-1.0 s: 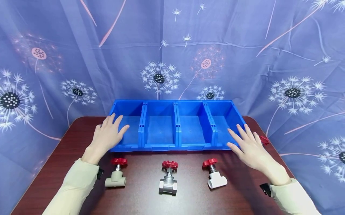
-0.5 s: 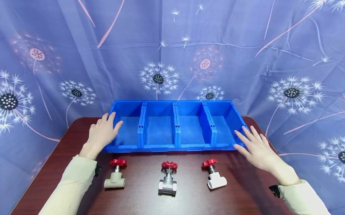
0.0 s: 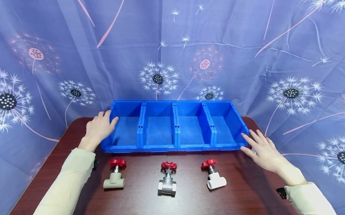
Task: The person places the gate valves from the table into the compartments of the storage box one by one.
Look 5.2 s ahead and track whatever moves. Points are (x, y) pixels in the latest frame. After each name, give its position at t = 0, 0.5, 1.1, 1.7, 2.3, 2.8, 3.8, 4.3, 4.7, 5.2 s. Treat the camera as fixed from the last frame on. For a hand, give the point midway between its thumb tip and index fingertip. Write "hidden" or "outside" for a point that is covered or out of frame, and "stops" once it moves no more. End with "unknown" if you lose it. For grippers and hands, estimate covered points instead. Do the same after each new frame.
steel gate valve with red handwheel: (259, 148) (259, 148) (259, 148) (259, 148) (259, 149) (259, 149) (258, 148) (264, 147) (267, 140) (253, 132)
right hand: (243, 141) (250, 144) (256, 149) (257, 154) (258, 154) (256, 152) (253, 153) (258, 152) (260, 148) (249, 141)

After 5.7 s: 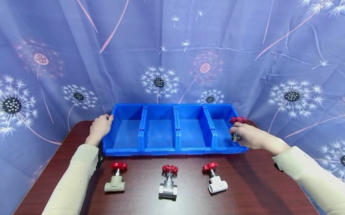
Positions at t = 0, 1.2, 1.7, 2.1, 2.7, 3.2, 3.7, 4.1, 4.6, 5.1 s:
steel gate valve with red handwheel: (238, 131) (223, 129) (221, 129) stops
right hand: (235, 139) (222, 136) (218, 135) (217, 134) (217, 136) (216, 136) (217, 135) (216, 135) (216, 132) (221, 127)

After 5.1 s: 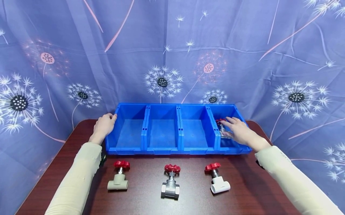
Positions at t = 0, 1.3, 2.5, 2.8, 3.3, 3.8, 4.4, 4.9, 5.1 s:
right hand: (224, 128) (221, 145) (211, 175) (211, 179) (214, 187) (215, 190) (217, 191) (217, 187) (217, 184)

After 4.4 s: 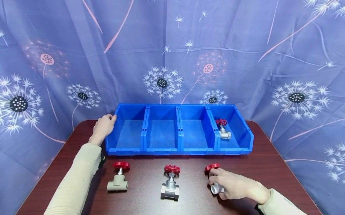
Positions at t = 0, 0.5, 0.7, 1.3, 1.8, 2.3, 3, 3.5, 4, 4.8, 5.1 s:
white plastic valve with red handwheel: (217, 180) (217, 176) (217, 173) (215, 160) (210, 147) (206, 135) (198, 129) (194, 127) stops
right hand: (217, 192) (217, 188) (217, 185) (215, 172) (209, 158) (204, 145) (196, 139) (193, 135) stops

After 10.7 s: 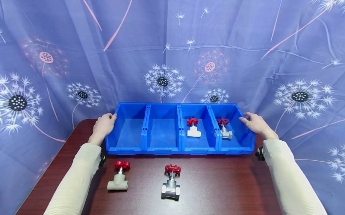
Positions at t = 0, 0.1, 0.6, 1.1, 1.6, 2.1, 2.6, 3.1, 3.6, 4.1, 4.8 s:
left hand: (117, 117) (117, 117) (117, 118) (117, 118) (117, 116) (115, 114) (123, 113) (149, 133) (167, 159) (179, 181) (180, 188)

